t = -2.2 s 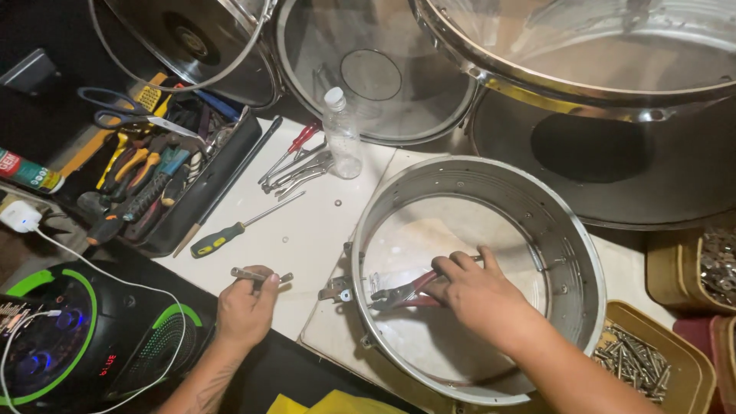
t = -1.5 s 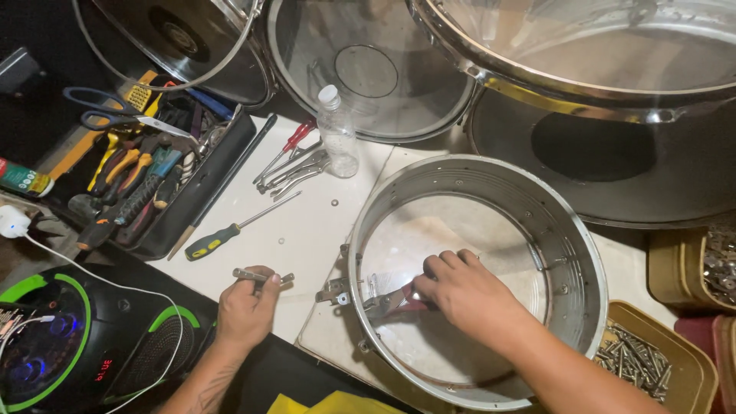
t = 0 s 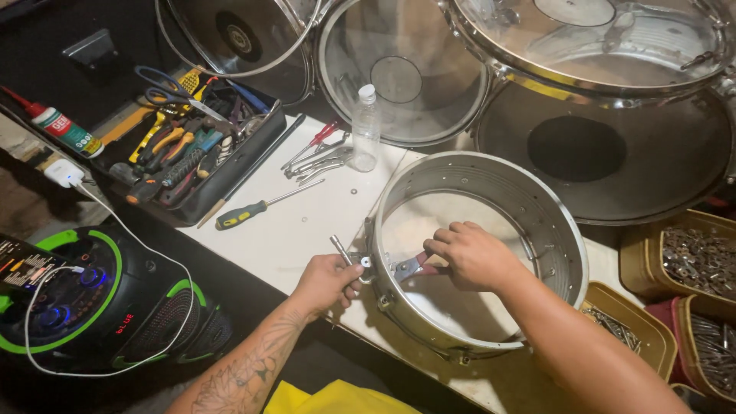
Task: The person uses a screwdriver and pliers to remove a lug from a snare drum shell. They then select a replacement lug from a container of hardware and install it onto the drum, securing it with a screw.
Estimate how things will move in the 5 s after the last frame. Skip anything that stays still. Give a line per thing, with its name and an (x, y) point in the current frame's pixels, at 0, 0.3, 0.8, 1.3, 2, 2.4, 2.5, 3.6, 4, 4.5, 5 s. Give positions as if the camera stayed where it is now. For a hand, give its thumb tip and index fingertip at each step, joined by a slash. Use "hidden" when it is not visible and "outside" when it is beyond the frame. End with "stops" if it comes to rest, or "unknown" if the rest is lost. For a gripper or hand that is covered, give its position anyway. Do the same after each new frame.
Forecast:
red-handled pliers: (421, 266) (420, 265) (422, 264) (420, 266) (421, 267) (423, 265) (425, 257) (280, 220) (253, 187) (243, 197) (243, 197)
L-shaped metal socket wrench: (344, 254) (346, 250) (352, 250) (356, 268) hidden hidden hidden hidden (283, 208) stops
left hand: (361, 269)/(357, 275) (362, 269)/(358, 269) (367, 274)/(359, 270) (370, 291)/(366, 288) (367, 298)/(372, 294) (363, 294)/(367, 289) (351, 291)/(350, 285) (297, 225)/(292, 230) (267, 197)/(256, 194) (360, 290)/(344, 251) (353, 276)/(347, 251)
right hand: (433, 274)/(434, 252) (432, 274)/(436, 253) (432, 274)/(435, 253) (433, 276)/(437, 255) (433, 276)/(434, 254) (437, 266)/(435, 247) (458, 254)/(447, 238) (249, 320)/(257, 274) (408, 369)/(409, 352) (412, 326)/(422, 304) (411, 307)/(424, 303)

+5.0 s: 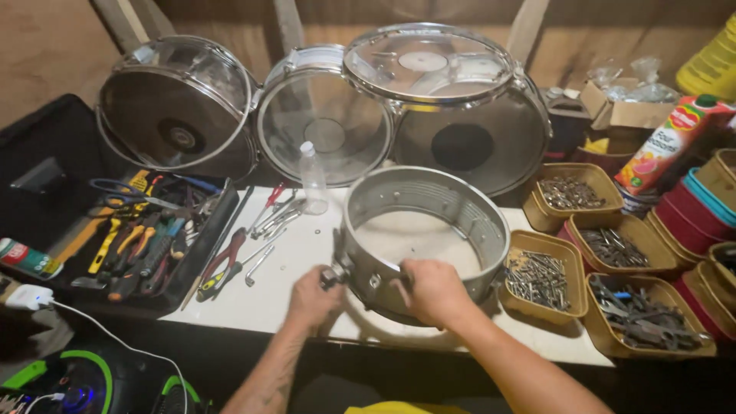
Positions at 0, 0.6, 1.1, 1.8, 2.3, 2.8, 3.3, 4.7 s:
grey metal snare drum shell: (423, 239) (417, 224) (425, 230) (414, 233) (430, 238) (436, 240) (439, 239) (417, 238)
left hand: (344, 287)/(331, 272) (350, 190)/(334, 163) (388, 153)/(377, 126) (399, 149)/(391, 122) (398, 152)/(393, 133) (400, 146)/(394, 125) (414, 142)/(406, 121) (401, 133)/(406, 130)
right hand: (399, 284)/(407, 278) (435, 204)/(442, 197) (455, 197)/(456, 197) (421, 125)/(434, 107) (395, 133)/(396, 120) (422, 136)/(417, 133) (442, 142)/(433, 136) (426, 129)/(407, 128)

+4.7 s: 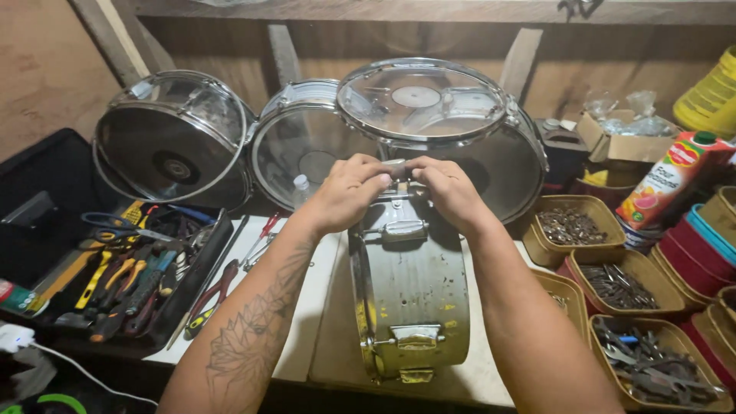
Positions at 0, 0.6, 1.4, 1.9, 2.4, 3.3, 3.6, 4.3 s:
left hand: (389, 177)/(396, 171) (365, 161)/(366, 138) (311, 307)/(310, 330) (329, 324)/(320, 335) (308, 265)/(314, 264) (305, 270)/(304, 268) (320, 180)/(318, 169) (364, 156)/(379, 142)
right hand: (415, 171)/(396, 169) (410, 179)/(397, 178) (417, 177)/(397, 179) (421, 178)/(402, 178) (423, 179)/(404, 178) (414, 184)/(398, 181) (415, 186)/(399, 183) (409, 180)/(397, 178)

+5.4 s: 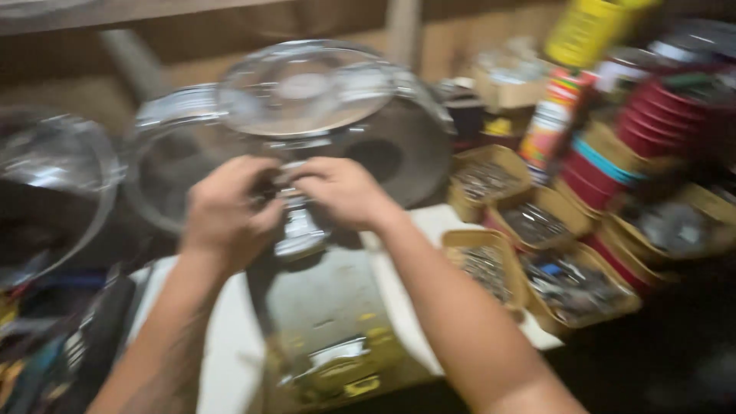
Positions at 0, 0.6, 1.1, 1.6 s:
grey metal snare drum shell: (328, 305) (337, 273) (322, 255) (335, 252)
left hand: (279, 199)/(281, 169) (273, 215)/(281, 191) unknown

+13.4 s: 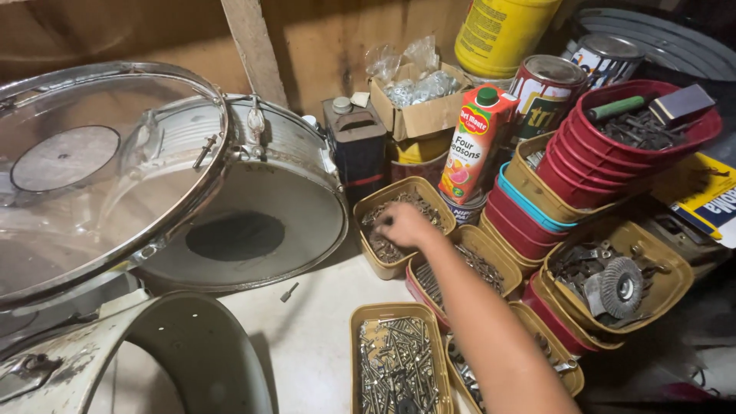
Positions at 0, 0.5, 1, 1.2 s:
grey metal snare drum shell: hidden hidden (123, 374) outside
right hand: (378, 232)/(378, 228) (391, 217)/(390, 210) (427, 208)/(407, 195) (420, 199)/(406, 184)

